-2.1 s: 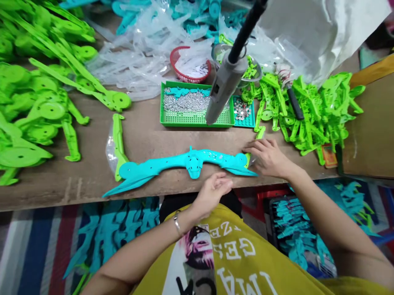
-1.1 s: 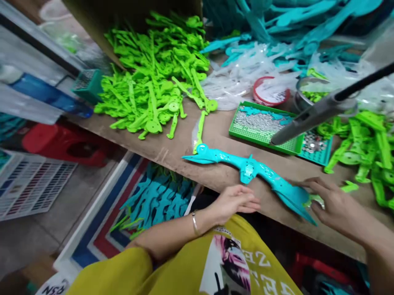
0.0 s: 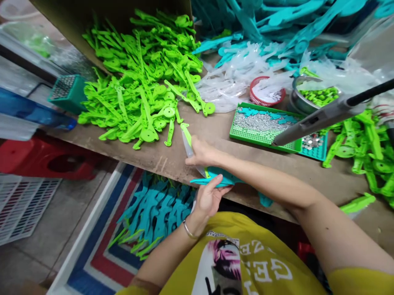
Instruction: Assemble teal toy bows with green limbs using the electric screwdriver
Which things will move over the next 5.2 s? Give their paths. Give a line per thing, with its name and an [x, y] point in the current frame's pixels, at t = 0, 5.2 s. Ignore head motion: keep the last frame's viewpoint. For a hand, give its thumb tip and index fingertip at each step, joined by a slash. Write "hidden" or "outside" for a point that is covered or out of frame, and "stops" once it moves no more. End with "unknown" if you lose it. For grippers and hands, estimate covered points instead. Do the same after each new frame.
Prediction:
right hand: [183, 163]/[189, 144] outside

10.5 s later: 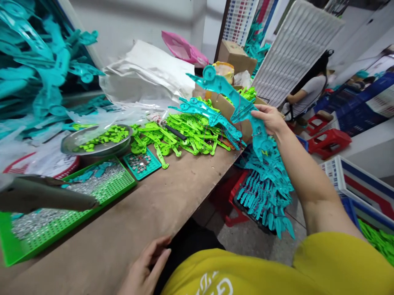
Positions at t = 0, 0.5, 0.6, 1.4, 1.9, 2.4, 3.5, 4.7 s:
teal bow half shell: [243, 108] [218, 220] [216, 220] [176, 241] [156, 238] [152, 231] [145, 221] [88, 268]
thin red and blue wire: hidden hidden hidden [203, 186] [204, 182] [201, 182] [198, 178] [189, 185]
left hand: [170, 250]/[171, 241] [189, 214]/[190, 196] [187, 212]/[189, 199] [138, 235]/[146, 223] [113, 233]/[118, 230] unknown
right hand: [250, 113]/[249, 108] [234, 217]/[223, 200] [234, 212]/[222, 196] [241, 133]/[239, 132] [256, 154]/[258, 153] [255, 180]/[256, 181] [262, 188]/[263, 186] [207, 119]/[203, 115]

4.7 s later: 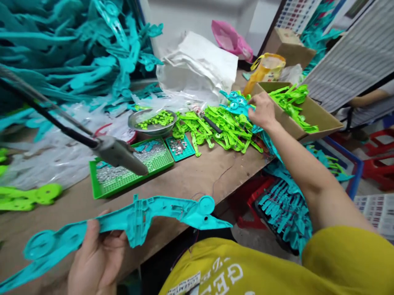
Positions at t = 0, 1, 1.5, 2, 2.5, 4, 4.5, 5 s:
teal bow half shell: [138, 218] [126, 213] [122, 220] [127, 211] [153, 212] [181, 219] [175, 221] [198, 196]
thin red and blue wire: [219, 176] [211, 177] [206, 187] [186, 215] [142, 222] [139, 214] [146, 220] [176, 209]
left hand: [99, 219]/[108, 211] [81, 232]/[91, 223] [75, 241]/[89, 229] [73, 240]/[85, 225] [110, 222]/[120, 212] [164, 209]/[167, 208] [163, 209]/[164, 213] [176, 190]/[176, 193]
right hand: [248, 115]/[244, 109] [239, 136]/[239, 134] [209, 182]/[206, 176] [195, 212]/[201, 214] [157, 207]/[168, 204] [140, 219]/[145, 213] [181, 213]/[167, 203] [254, 206]/[244, 178]

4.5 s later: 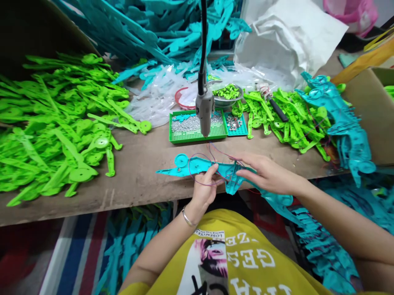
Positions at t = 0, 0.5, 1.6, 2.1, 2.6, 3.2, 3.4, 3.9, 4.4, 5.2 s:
teal bow half shell: [233, 176] [264, 164] hidden hidden outside outside outside outside hidden hidden
teal bow half shell: hidden hidden hidden hidden hidden hidden [371, 102] [312, 157] [224, 157] [203, 162]
thin red and blue wire: [209, 166] [237, 167] hidden hidden hidden hidden hidden hidden hidden hidden
thin red and blue wire: hidden hidden hidden hidden hidden hidden hidden hidden [266, 167] [250, 185]
left hand: [221, 164]/[216, 169] [238, 153]/[232, 157] [265, 181]/[263, 178] [259, 178]/[259, 176] [257, 178]/[257, 177] [258, 177]/[258, 179] [259, 176]/[259, 178] [265, 166]/[267, 141] [203, 176]/[198, 176] [179, 176]/[176, 173]
right hand: [237, 173]/[225, 161] [310, 203]/[315, 171] unknown

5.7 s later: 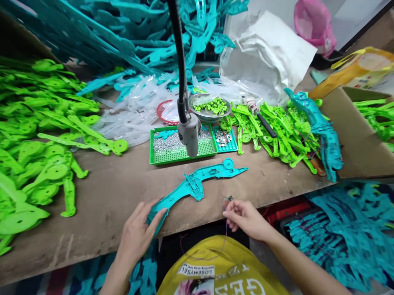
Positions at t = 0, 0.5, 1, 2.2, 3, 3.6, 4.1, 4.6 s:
teal bow half shell: [194, 184] [194, 184] [185, 185] [184, 187] [193, 185] stops
thin red and blue wire: [227, 215] [226, 203] stops
left hand: [164, 211]/[162, 200] [163, 210]/[160, 197] [203, 185]/[207, 178] [205, 201]/[207, 176] [186, 196]/[188, 180] stops
right hand: [224, 212]/[231, 216] [229, 147]/[224, 147] [222, 148]/[221, 148] [224, 147]/[222, 146] [211, 172]/[210, 171] [220, 154]/[214, 153] [217, 158]/[215, 158] [212, 171]/[210, 172]

